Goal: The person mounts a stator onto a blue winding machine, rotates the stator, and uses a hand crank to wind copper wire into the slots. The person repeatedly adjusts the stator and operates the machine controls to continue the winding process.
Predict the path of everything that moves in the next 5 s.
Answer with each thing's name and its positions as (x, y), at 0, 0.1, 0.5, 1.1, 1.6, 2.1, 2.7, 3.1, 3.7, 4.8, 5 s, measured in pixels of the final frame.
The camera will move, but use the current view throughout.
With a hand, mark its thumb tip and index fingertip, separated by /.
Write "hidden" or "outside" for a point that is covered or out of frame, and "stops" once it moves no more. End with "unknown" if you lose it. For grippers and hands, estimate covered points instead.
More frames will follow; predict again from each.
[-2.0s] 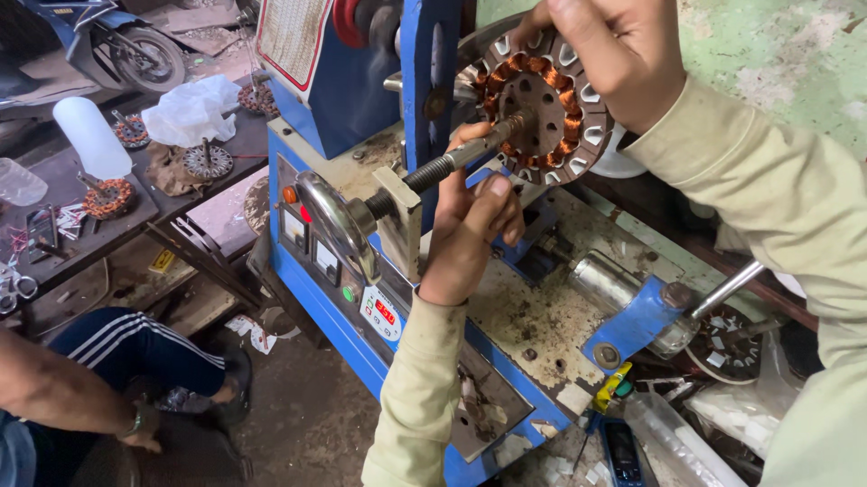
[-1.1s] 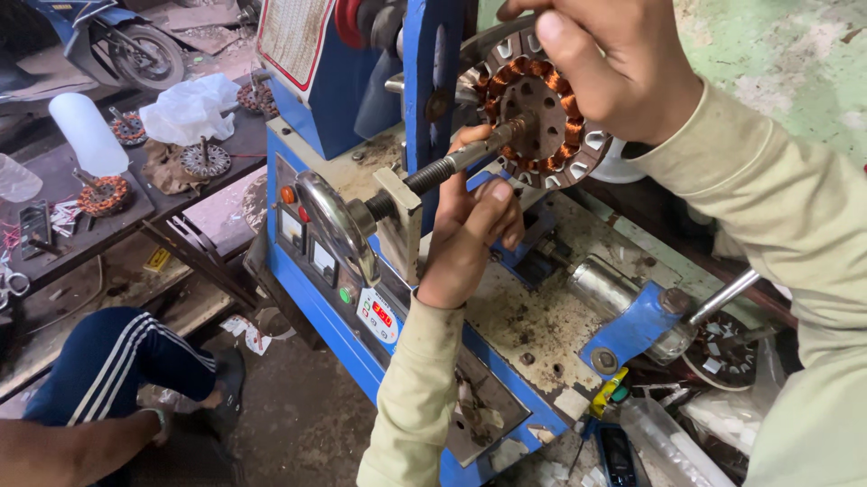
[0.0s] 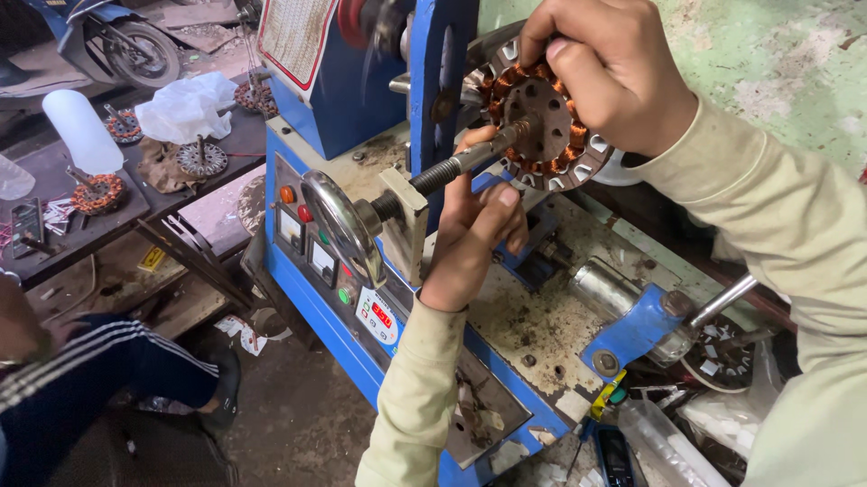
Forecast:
copper-wound stator: (539, 116) (539, 113) (544, 113) (544, 112) (539, 86) (540, 106) (560, 121) (563, 127) (562, 121) (543, 111) (540, 107)
metal lever with red handle: (736, 291) (736, 291) (736, 291) (736, 291) (736, 291) (861, 202) (725, 456) (708, 449) (757, 448) (851, 253) (846, 247)
left hand: (512, 195)/(487, 127) (512, 195)/(488, 126) (513, 193)/(488, 126) (491, 179)/(484, 153) (475, 103)/(510, 72) (483, 108)/(521, 75) (480, 107)/(523, 79) (465, 113)/(494, 90) (461, 104)/(483, 88) (470, 116)/(498, 95) (464, 113)/(498, 92)
right hand: (564, 44)/(538, 53) (564, 44)/(543, 55) (573, 47)/(549, 61) (573, 45)/(556, 57) outside outside outside outside outside outside outside

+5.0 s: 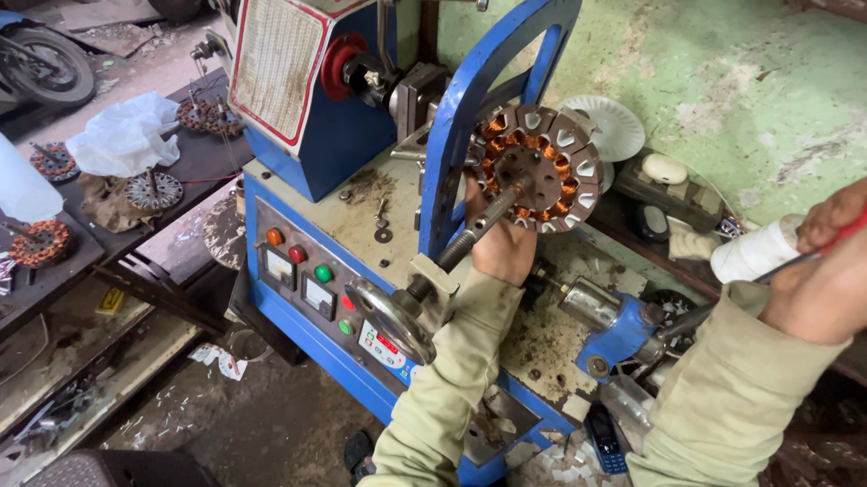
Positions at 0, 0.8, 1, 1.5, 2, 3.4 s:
copper-wound stator: (532, 169) (531, 175) (528, 187) (528, 186) (523, 179) (530, 184)
metal lever with red handle: (779, 271) (771, 232) stops
left hand: (467, 181)/(490, 152) (468, 181)/(482, 153) (466, 182)/(486, 154) (467, 179)/(490, 147) (466, 180)/(483, 159) (334, 92)/(326, 96)
right hand: outside/(848, 215) (713, 125)/(689, 117) (550, 123)/(514, 105) (517, 146)/(483, 138) (496, 147)/(473, 128) (506, 140)/(482, 130)

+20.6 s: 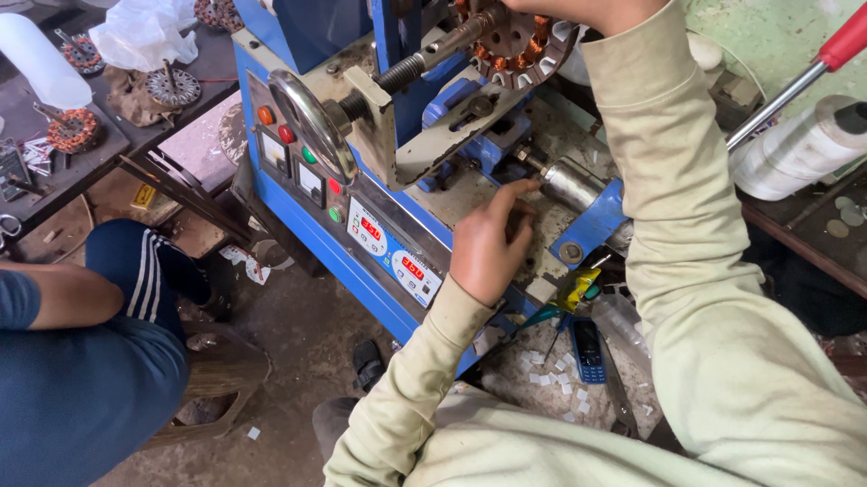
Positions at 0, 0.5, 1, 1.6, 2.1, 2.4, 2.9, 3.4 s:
copper-wound stator: hidden hidden (506, 14) outside outside outside outside outside
metal lever with red handle: (786, 95) (786, 95) (786, 95) (786, 95) (786, 95) (758, 110) (635, 300) (680, 276)
left hand: (526, 225)/(533, 182) (527, 227)/(533, 182) (526, 214)/(529, 176) (493, 183)/(486, 149) (538, 28)/outside (548, 22)/outside (542, 59)/outside (501, 45)/outside

